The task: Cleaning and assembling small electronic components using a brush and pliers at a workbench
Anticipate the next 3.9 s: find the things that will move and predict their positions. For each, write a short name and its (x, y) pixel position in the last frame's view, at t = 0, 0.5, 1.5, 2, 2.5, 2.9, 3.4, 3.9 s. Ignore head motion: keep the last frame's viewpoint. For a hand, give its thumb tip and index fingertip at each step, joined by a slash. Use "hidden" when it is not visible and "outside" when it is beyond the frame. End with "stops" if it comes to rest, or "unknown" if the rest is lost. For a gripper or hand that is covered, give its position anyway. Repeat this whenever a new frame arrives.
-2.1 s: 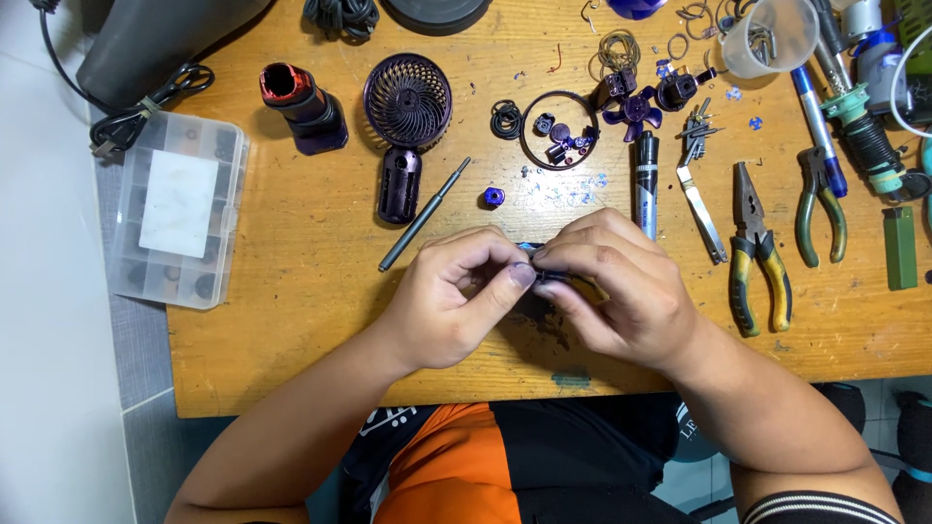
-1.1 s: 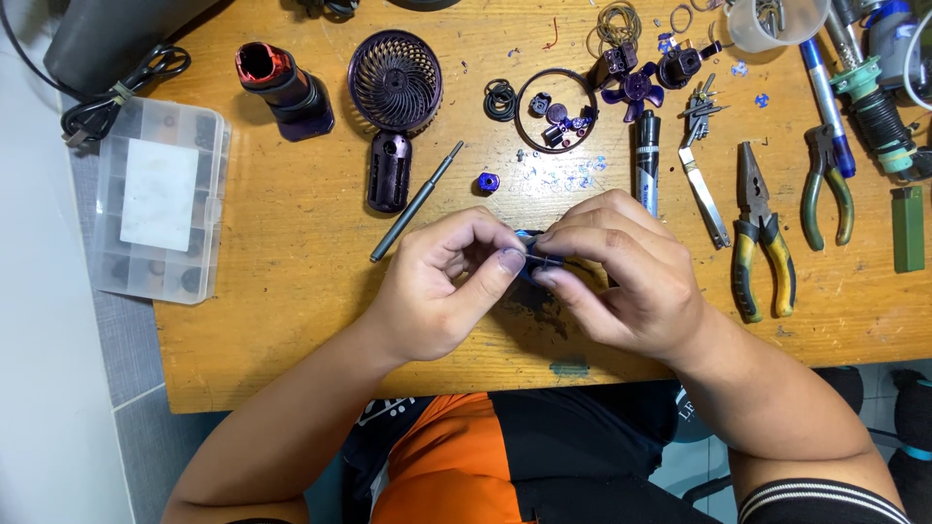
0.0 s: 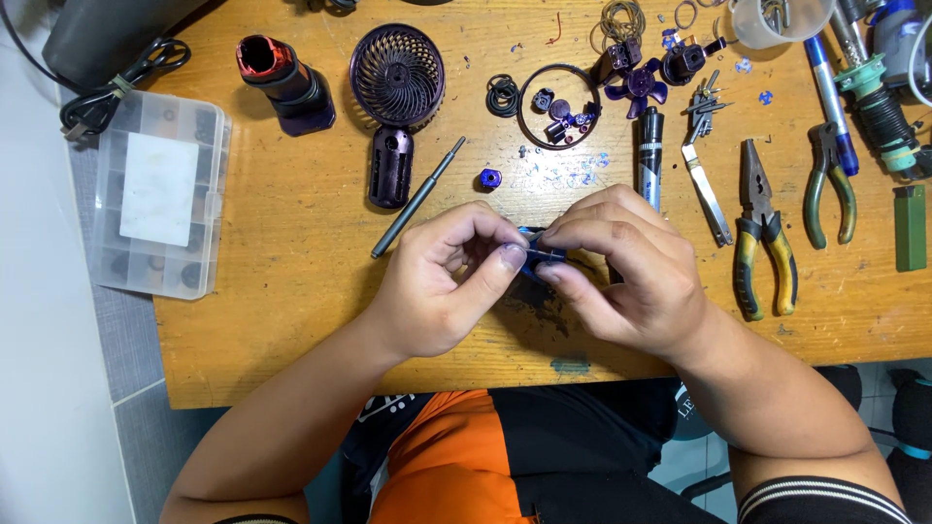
small dark purple rotor with metal shaft: (533, 252) (531, 252) (513, 227) (508, 222) (509, 239) (508, 232) (505, 238) (510, 243)
left hand: (516, 253)/(520, 252) (515, 252)/(520, 252) (495, 226)/(504, 227) (490, 222)/(499, 222) (490, 234)/(504, 234) (487, 226)/(505, 225) (487, 235)/(499, 231) (490, 239)/(500, 236)
right hand: (546, 269)/(550, 241) (544, 269)/(549, 241) (592, 173)/(594, 147) (583, 187)/(602, 166) (592, 192)/(597, 174) (598, 196)/(598, 181) (601, 182)/(616, 158) (594, 196)/(596, 176)

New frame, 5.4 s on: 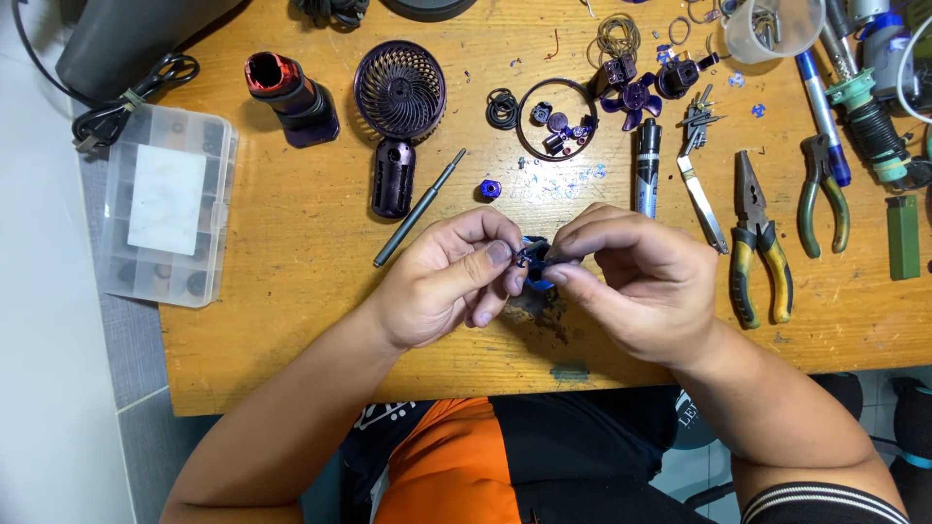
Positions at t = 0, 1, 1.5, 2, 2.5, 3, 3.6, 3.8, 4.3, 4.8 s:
small dark purple rotor with metal shaft: (524, 258) (531, 273) (536, 287) stops
left hand: (506, 251)/(514, 254) (517, 266)/(523, 268) (523, 272)/(526, 276) (521, 271)/(526, 277) (522, 271)/(524, 280) (524, 275)/(527, 279) (521, 277)/(527, 279) (522, 275)/(528, 279) (519, 276)/(533, 276) (521, 284)/(533, 276)
right hand: (553, 279)/(568, 249) (554, 307)/(564, 280) (538, 308)/(543, 279) (539, 305)/(543, 275) (539, 307)/(541, 274) (537, 305)/(538, 277) (532, 312)/(547, 269) (534, 308)/(543, 276) (539, 301)/(544, 274) (539, 301)/(541, 274)

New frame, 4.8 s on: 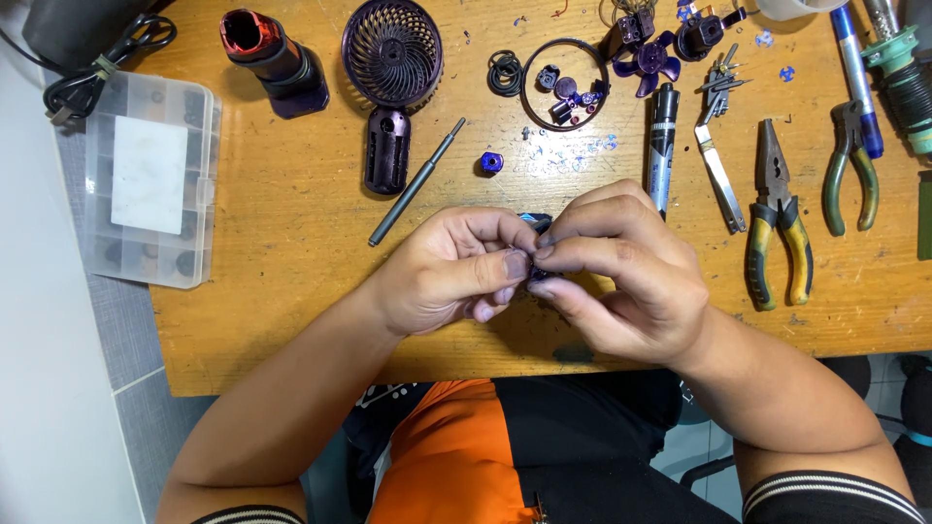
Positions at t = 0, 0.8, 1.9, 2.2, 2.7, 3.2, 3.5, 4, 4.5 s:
small dark purple rotor with metal shaft: (536, 271) (534, 271) (531, 270) (529, 269) (528, 276) (533, 276) (531, 262) (539, 253) (538, 243)
left hand: (522, 264)/(535, 255) (521, 266)/(533, 254) (519, 268)/(524, 251) (519, 267)/(524, 249) (515, 272)/(525, 266) (518, 271)/(526, 261) (519, 257)/(526, 251) (528, 248)/(536, 241) (529, 244)/(534, 234)
right hand: (540, 284)/(543, 254) (538, 283)/(541, 251) (536, 283)/(536, 250) (533, 277)/(532, 250) (531, 295)/(555, 235) (540, 292)/(546, 264) (539, 276)/(535, 265) (551, 259)/(542, 253) (547, 246)/(540, 242)

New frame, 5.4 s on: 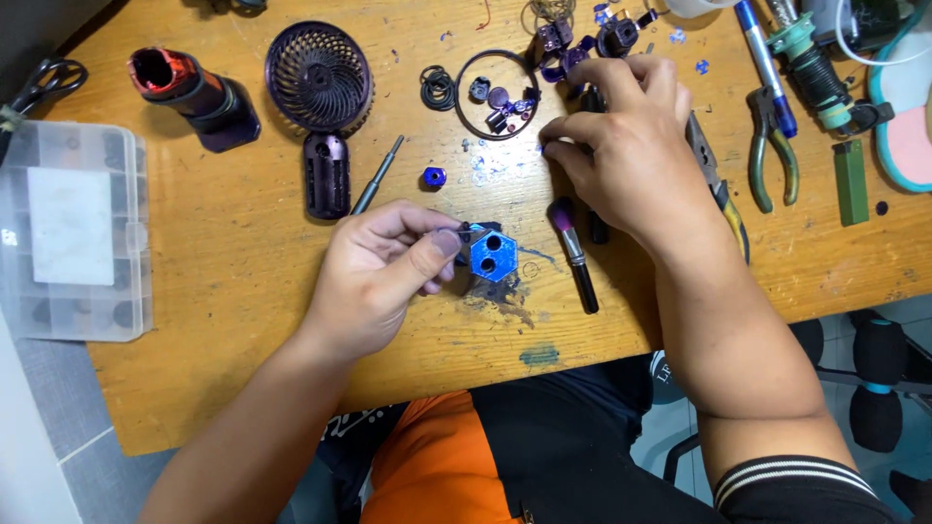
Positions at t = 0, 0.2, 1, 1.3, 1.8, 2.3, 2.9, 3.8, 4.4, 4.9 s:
small dark purple rotor with metal shaft: (466, 233) (456, 237) (460, 245) (466, 239) (465, 242) (467, 251) (469, 253) (477, 261) (480, 276) (481, 278)
tiny dark ring piece: hidden hidden hidden hidden hidden (530, 191) (498, 249) (510, 269) hidden hidden
left hand: (454, 243)/(460, 233) (441, 248)/(444, 236) (445, 253)/(457, 240) (447, 241)/(470, 228) (446, 243)/(470, 229) (450, 249)/(472, 238) (450, 254)/(467, 245) (459, 260)/(478, 254) (462, 265)/(477, 260) (463, 265)/(476, 268)
right hand: (547, 149)/(549, 132) (547, 150)/(553, 137) (549, 159)/(573, 140) (558, 165)/(565, 149) (559, 166)/(574, 150) (543, 193)/(557, 168) (502, 263)/(503, 235) (502, 284)/(508, 251) (483, 294)/(480, 259) (486, 292)/(479, 260)

